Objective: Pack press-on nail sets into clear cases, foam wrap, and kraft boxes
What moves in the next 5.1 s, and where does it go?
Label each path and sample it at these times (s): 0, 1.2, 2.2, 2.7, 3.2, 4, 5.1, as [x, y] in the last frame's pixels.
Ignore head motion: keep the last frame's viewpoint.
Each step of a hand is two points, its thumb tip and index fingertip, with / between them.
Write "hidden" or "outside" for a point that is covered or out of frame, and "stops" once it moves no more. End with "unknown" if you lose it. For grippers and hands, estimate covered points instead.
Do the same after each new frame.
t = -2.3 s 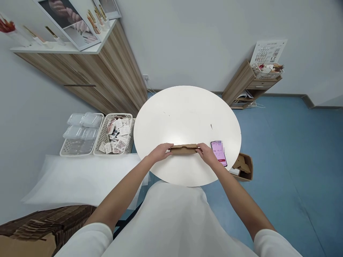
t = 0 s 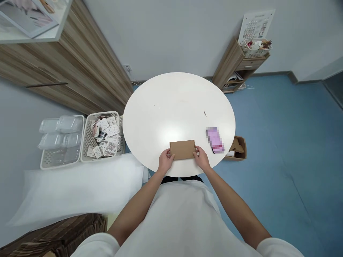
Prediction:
brown kraft box: [182, 150] [239, 151] [240, 145] stops
left hand: [174, 155]/[171, 149] [265, 147]/[255, 138] [187, 161]/[184, 154] [143, 179]/[140, 172] [119, 176]/[116, 171] [107, 148]/[110, 147] [109, 149]/[109, 142]
right hand: [195, 153]/[195, 147] [274, 158]/[278, 155] [215, 157]/[211, 152] [162, 170]/[156, 166] [138, 160]/[134, 158] [111, 146]/[109, 143] [114, 142]/[122, 140]

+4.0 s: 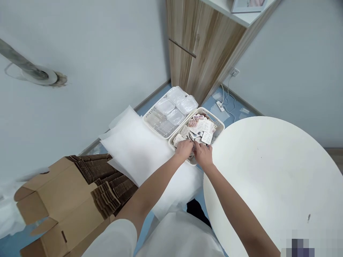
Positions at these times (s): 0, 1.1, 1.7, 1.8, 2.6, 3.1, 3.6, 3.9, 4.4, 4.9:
press-on nail set card: hidden [231, 177] outside outside outside outside outside outside outside outside
left hand: [191, 147]/[192, 147] [222, 181]/[221, 167] outside outside outside outside outside outside outside outside/[277, 249]
right hand: [196, 150]/[195, 144] [240, 186]/[238, 183] outside outside outside outside outside outside outside outside

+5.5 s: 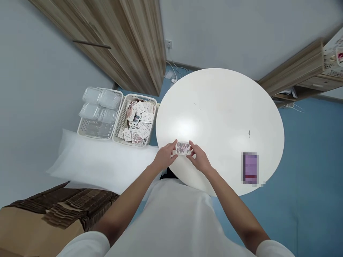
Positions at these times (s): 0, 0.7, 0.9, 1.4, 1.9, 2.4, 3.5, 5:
press-on nail set card: [183, 148] [169, 135] stops
white foam wrap sheet: hidden hidden hidden hidden hidden hidden [138, 161] [126, 160]
left hand: [177, 155]/[178, 140] [165, 140]/[166, 130] [166, 140]/[165, 130] [167, 141]/[164, 130] [169, 161]/[166, 150] [159, 193]/[155, 183] [136, 183]/[128, 172] [126, 175]/[111, 174]
right hand: [189, 155]/[189, 141] [174, 141]/[174, 130] [174, 141]/[175, 130] [174, 141]/[175, 129] [185, 162]/[183, 152] [175, 184]/[169, 181] [135, 166]/[134, 156] [124, 178]/[116, 171]

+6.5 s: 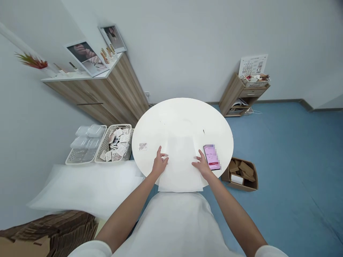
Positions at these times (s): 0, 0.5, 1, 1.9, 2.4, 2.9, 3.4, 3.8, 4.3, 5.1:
press-on nail set card: [143, 146] [143, 146] [143, 146] [143, 146] [143, 147] [148, 148] [175, 154] [182, 163] [181, 164] [179, 166]
white foam wrap sheet: [181, 161] [181, 156] [180, 152] stops
left hand: [167, 159]/[161, 147] [169, 167]/[170, 157] [168, 173]/[170, 163] [144, 156]/[140, 152] [139, 149]/[138, 146] [142, 149]/[143, 147] [170, 156]/[170, 151] [177, 164]/[177, 160] [175, 167]/[174, 161] [172, 178]/[173, 178]
right hand: [193, 163]/[200, 152] [190, 174]/[190, 162] [189, 173]/[188, 165] [163, 159]/[163, 154] [146, 153]/[149, 145] [152, 153]/[154, 145] [181, 159]/[180, 150] [190, 168]/[186, 160] [191, 169]/[187, 161] [190, 179]/[189, 179]

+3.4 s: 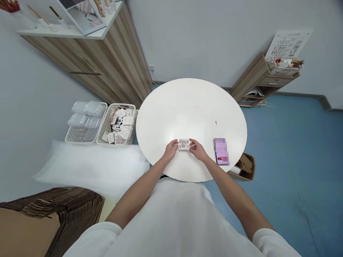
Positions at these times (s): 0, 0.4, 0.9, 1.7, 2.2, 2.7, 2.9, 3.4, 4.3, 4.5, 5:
press-on nail set card: [184, 144] [189, 154] [188, 155] [187, 157] [187, 157] [187, 156] [187, 156] [188, 157] [147, 149] [145, 148] [164, 151]
white foam wrap sheet: [188, 140] [188, 140] [188, 140] [189, 141] [188, 142] [188, 139] [188, 138] [186, 140] [74, 175] [13, 169] [67, 168]
left hand: [178, 146]/[177, 140] [185, 155]/[184, 150] [182, 158]/[181, 151] [178, 168]/[179, 168] [178, 167]/[177, 168] [182, 165]/[182, 158] [183, 166]/[183, 158] [177, 157]/[170, 150] [21, 190]/[7, 191] outside unknown
right hand: [190, 151]/[188, 140] [197, 160]/[193, 151] [198, 161]/[195, 152] [195, 171]/[195, 169] [192, 173]/[193, 169] [189, 163]/[190, 152] [190, 162]/[189, 153] [190, 162]/[190, 154] [153, 152]/[156, 142] [151, 152]/[154, 141] [168, 154]/[173, 145]

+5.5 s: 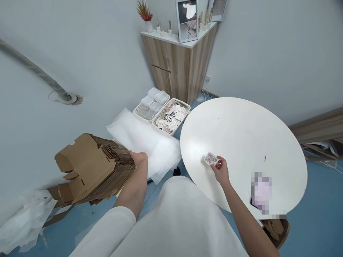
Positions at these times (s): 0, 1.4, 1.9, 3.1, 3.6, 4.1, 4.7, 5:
press-on nail set card: [211, 159] [191, 135] [191, 133] hidden hidden hidden [192, 133] [192, 133]
white foam wrap sheet: [144, 141] [144, 130] [144, 130] hidden hidden hidden hidden hidden
clear plastic case: hidden hidden hidden [146, 100] [147, 104] [149, 105] [212, 154] [237, 179]
left hand: [140, 153]/[130, 152] [187, 140]/[189, 131] [187, 137]/[189, 130] [145, 104]/[143, 104] [146, 106]/[145, 106] [144, 104]/[144, 103] [207, 154]/[203, 146] [232, 190]/[232, 165]
right hand: [211, 165]/[217, 157] [192, 142]/[196, 133] [193, 140]/[196, 131] [153, 109]/[151, 102] [151, 113]/[146, 106] [152, 105]/[153, 101] [217, 158]/[220, 154] [242, 183]/[242, 179]

